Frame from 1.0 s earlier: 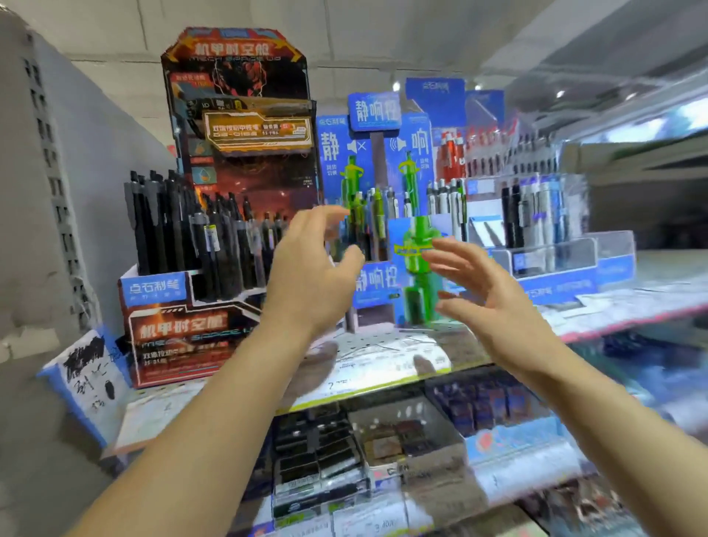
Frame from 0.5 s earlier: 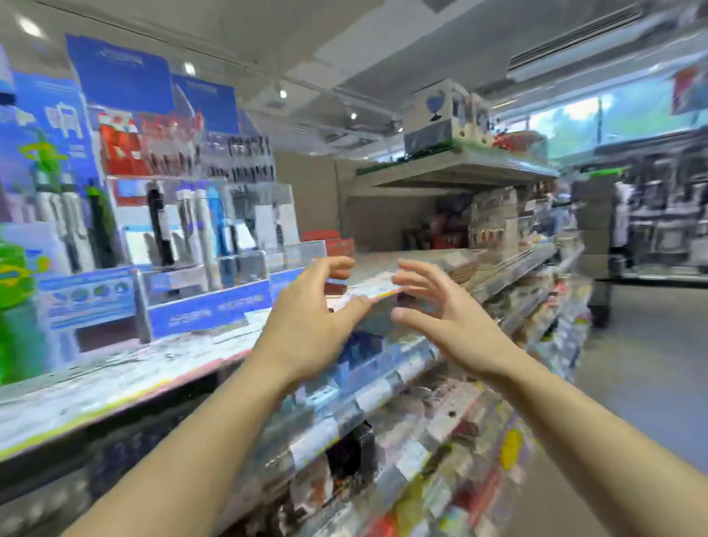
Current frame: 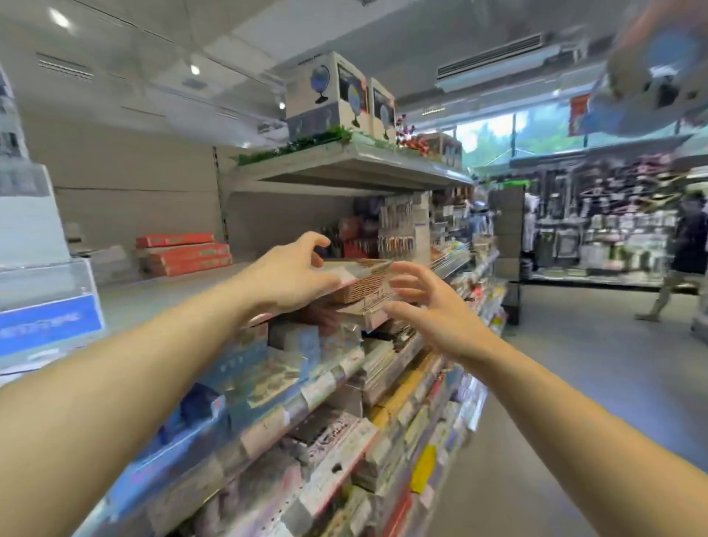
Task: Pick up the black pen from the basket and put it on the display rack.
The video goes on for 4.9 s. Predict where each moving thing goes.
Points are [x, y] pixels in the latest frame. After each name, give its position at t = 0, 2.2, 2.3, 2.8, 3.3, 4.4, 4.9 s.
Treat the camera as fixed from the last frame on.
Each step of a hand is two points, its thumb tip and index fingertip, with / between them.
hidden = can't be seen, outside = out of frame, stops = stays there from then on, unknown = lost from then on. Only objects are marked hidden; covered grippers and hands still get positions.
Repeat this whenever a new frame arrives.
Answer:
clear pen: hidden [338, 284] [337, 282] [332, 265] [332, 265] [339, 263] [339, 264]
clear pen: hidden [339, 285] [339, 285] [339, 285] [339, 285] [335, 263] [334, 263]
left hand: [345, 274]/[330, 241] [335, 291]/[326, 294] [332, 286]/[325, 288] [332, 259]/[329, 260] [332, 289]/[327, 289] [331, 258]/[328, 251] unknown
right hand: [378, 301]/[385, 264] [335, 276]/[315, 275] [338, 276]/[321, 276] [329, 267]/[324, 265] [329, 268]/[329, 267] [327, 267]/[332, 267] [328, 268]/[326, 268]

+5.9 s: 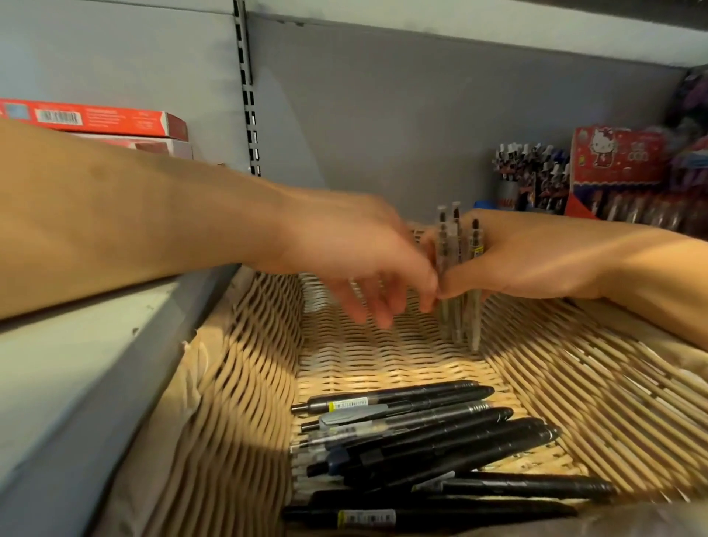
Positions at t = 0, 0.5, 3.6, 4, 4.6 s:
black pen with grey clip: [398, 409] [405, 344] hidden hidden hidden
pair of black pens: hidden [417, 437] hidden [439, 325] [441, 305]
left hand: [442, 284]/[427, 306] [376, 329]/[365, 328] unknown
right hand: [419, 292]/[412, 290] [411, 294]/[410, 302] [429, 297]/[433, 294] [418, 290]/[429, 290] [414, 285]/[394, 240]

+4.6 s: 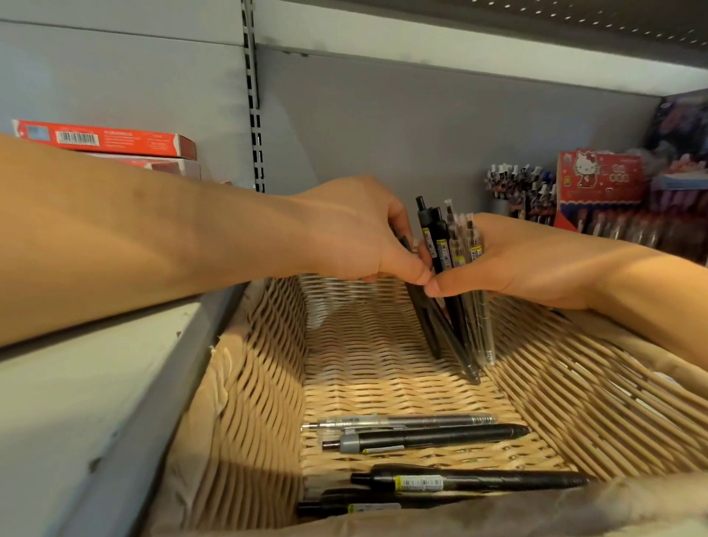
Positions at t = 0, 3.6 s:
black pen: [470, 481] [445, 311]
left hand: [440, 273]/[414, 252] [436, 263]/[420, 268]
right hand: [411, 297]/[393, 255] [424, 286]/[404, 276]

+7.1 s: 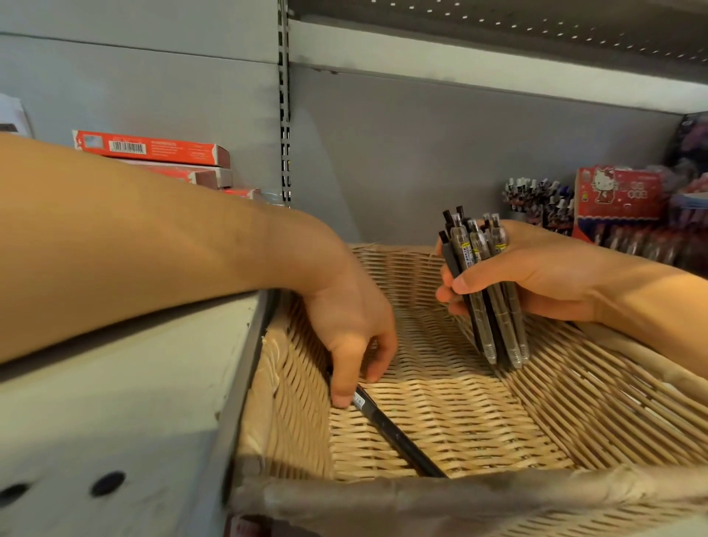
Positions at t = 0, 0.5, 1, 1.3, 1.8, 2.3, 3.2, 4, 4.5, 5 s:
bunch of pens: [487, 288] [484, 285] [487, 221] [375, 104] [77, 133] hidden hidden hidden hidden hidden
right hand: [449, 307]/[440, 277] [439, 303]/[423, 268] [442, 238]/[427, 186] [303, 79]/[290, 31] outside unknown

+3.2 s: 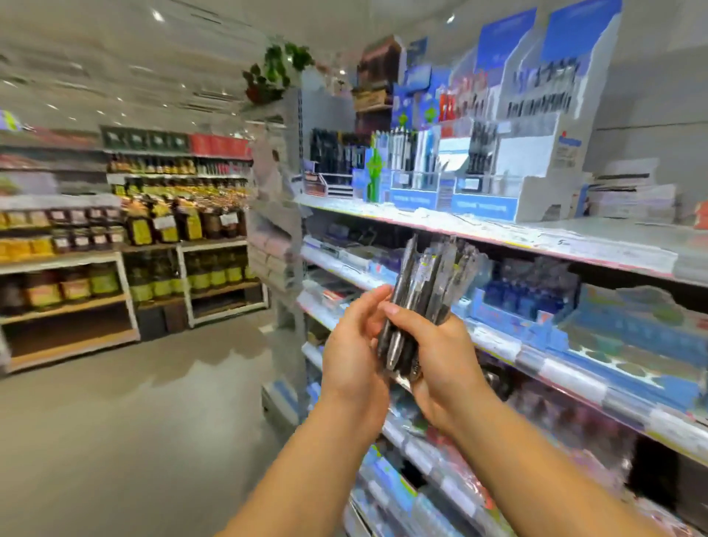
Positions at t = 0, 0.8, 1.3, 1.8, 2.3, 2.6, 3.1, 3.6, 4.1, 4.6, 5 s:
bunch of pens: [426, 304] [299, 204] [345, 141] [357, 129] [361, 130] [362, 132] [362, 133] [348, 140] [361, 135] stops
black pen: hidden [275, 201] [309, 158] [338, 157] [348, 163] [349, 163] hidden hidden hidden hidden hidden
black pen with grey clip: hidden hidden hidden hidden hidden hidden [352, 134] [341, 145] [344, 165] stops
left hand: [383, 295]/[400, 292] [276, 184]/[271, 178] [309, 150]/[302, 137] [337, 144]/[332, 133] [350, 149]/[346, 141] [348, 148]/[350, 137] [351, 164]/[361, 151] [337, 133]/[336, 122] [346, 153]/[346, 141] [344, 147]/[346, 132] [348, 147]/[347, 144]
right hand: [381, 311]/[380, 299] [282, 209]/[281, 212] [329, 148]/[332, 148] [347, 135]/[353, 133] [351, 138]/[357, 139] [348, 141]/[361, 139] [348, 142]/[361, 141] [341, 151]/[340, 145] [352, 145]/[353, 139] stops

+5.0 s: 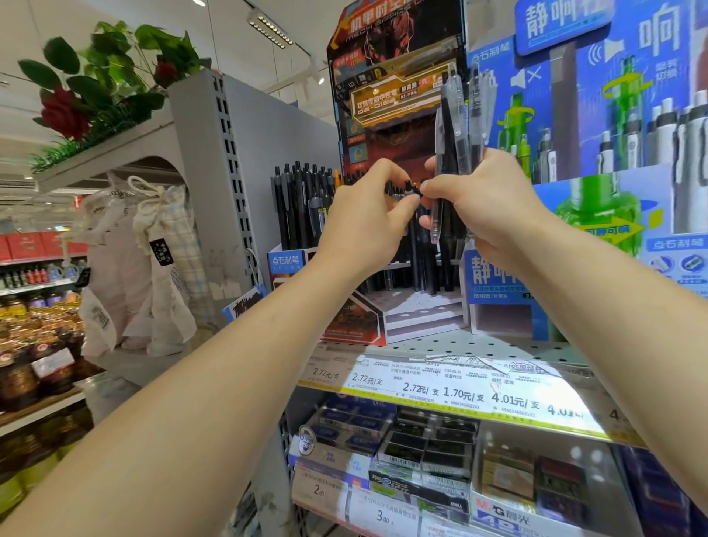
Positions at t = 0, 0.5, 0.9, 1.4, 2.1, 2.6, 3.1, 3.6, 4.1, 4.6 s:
bunch of pens: [459, 155] [461, 156] [459, 156] [428, 172] [451, 161] [448, 165] [451, 167] [460, 170] [458, 162] [455, 165]
black pen with grey clip: [414, 238] [417, 231] [424, 251] hidden hidden hidden hidden hidden hidden hidden
clear pen: hidden [439, 173] [429, 167] [385, 182] [409, 238] [405, 247] hidden hidden hidden hidden
black pen: hidden hidden hidden hidden hidden hidden [415, 172] [373, 175] [391, 236] [401, 243]
left hand: [418, 190]/[408, 184] [413, 182]/[412, 187] [419, 217]/[416, 191] [379, 152]/[368, 129] [405, 194]/[410, 181] [403, 204]/[398, 176] [390, 214]/[395, 170] [335, 146]/[345, 139] [388, 193]/[376, 169] [399, 233]/[398, 181]
right hand: [421, 190]/[427, 169] [421, 188]/[428, 171] [419, 181]/[434, 173] [398, 207]/[396, 191] [413, 190]/[417, 174] [413, 192]/[416, 177] [413, 189]/[417, 181] [420, 187]/[427, 188] [421, 175]/[431, 180] [426, 184]/[428, 181]

